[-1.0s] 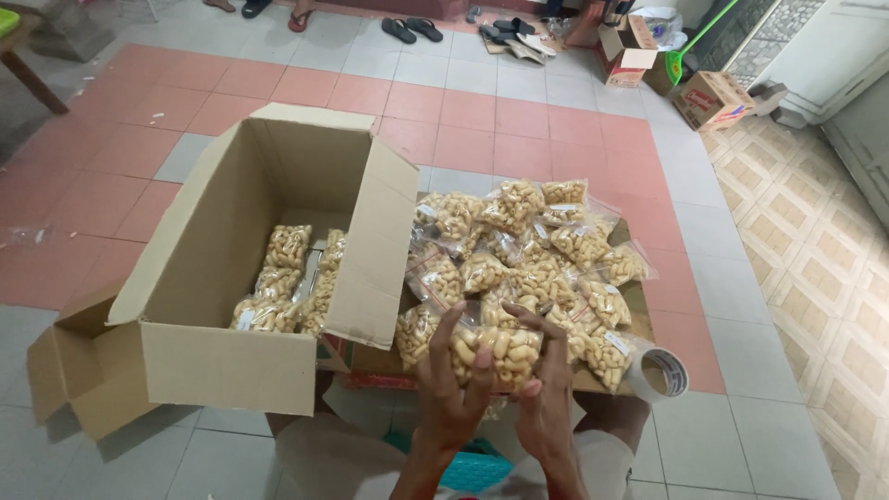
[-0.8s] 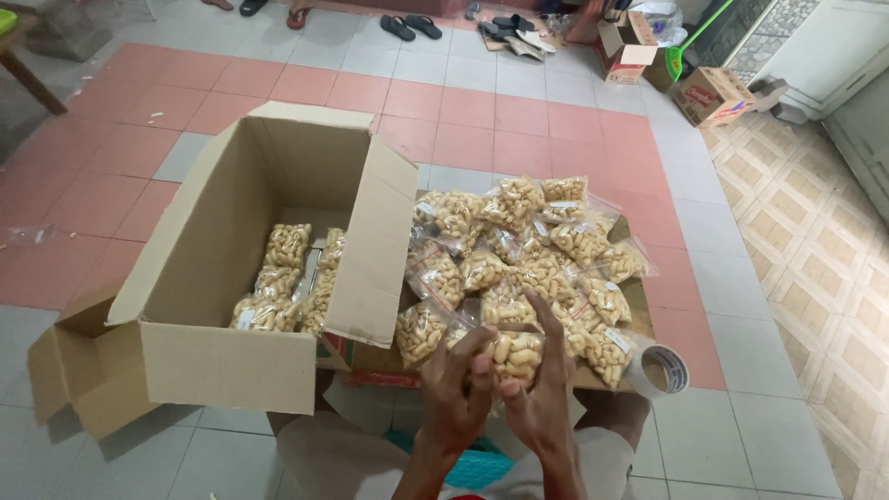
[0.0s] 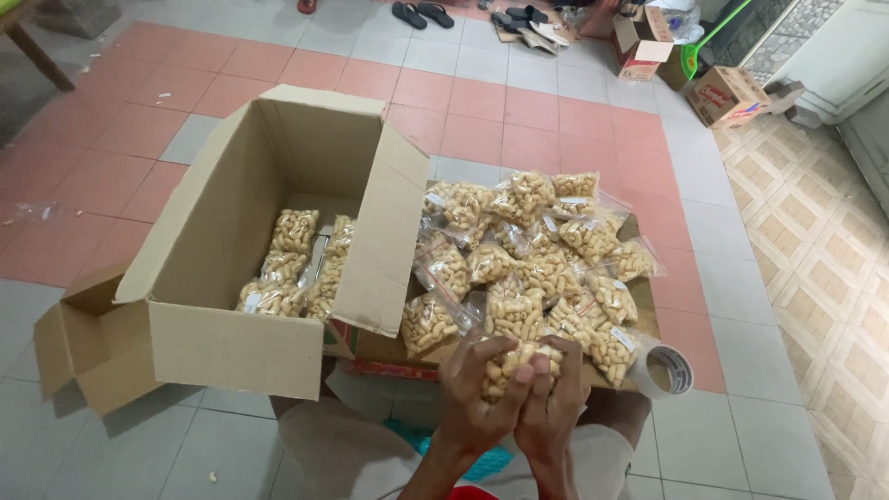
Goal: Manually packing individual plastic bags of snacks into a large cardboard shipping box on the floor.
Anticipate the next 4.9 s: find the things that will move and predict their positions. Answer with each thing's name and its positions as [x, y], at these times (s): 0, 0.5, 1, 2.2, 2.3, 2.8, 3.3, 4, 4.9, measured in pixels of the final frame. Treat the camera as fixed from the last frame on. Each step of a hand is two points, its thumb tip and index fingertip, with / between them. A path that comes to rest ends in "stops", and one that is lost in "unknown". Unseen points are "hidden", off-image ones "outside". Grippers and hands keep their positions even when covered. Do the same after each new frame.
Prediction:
clear plastic bag of snacks: [517, 367] [523, 363] [524, 366] [528, 365] [528, 366] [524, 373] [526, 370] [527, 371] [464, 341]
left hand: [525, 365]/[513, 346] [505, 359]/[511, 343] [494, 357]/[511, 343] [500, 354]/[516, 342] [497, 351]/[516, 344] [476, 354]/[512, 346] [522, 364]/[520, 349] [498, 355]/[514, 348] [411, 333]/[431, 306]
right hand: [548, 357]/[542, 347] [544, 356]/[542, 344] [565, 355]/[540, 348] [546, 355]/[539, 353] [547, 357]/[538, 353] [573, 363]/[541, 359] [549, 359]/[543, 355] [569, 354]/[538, 355] [467, 388]/[483, 313]

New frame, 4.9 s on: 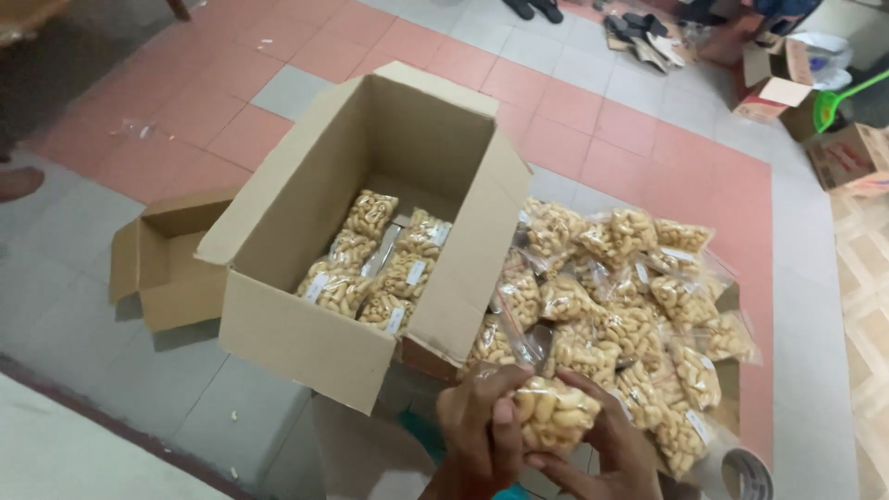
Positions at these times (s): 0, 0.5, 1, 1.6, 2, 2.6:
clear plastic bag of snacks: [550, 412] [545, 321] [420, 206] [345, 222] [335, 227] [344, 242]
left hand: [506, 404]/[527, 368] [508, 354]/[502, 291] [303, 421]/[233, 387] [287, 309]/[294, 293] [299, 308]/[305, 295] [305, 308]/[313, 300]

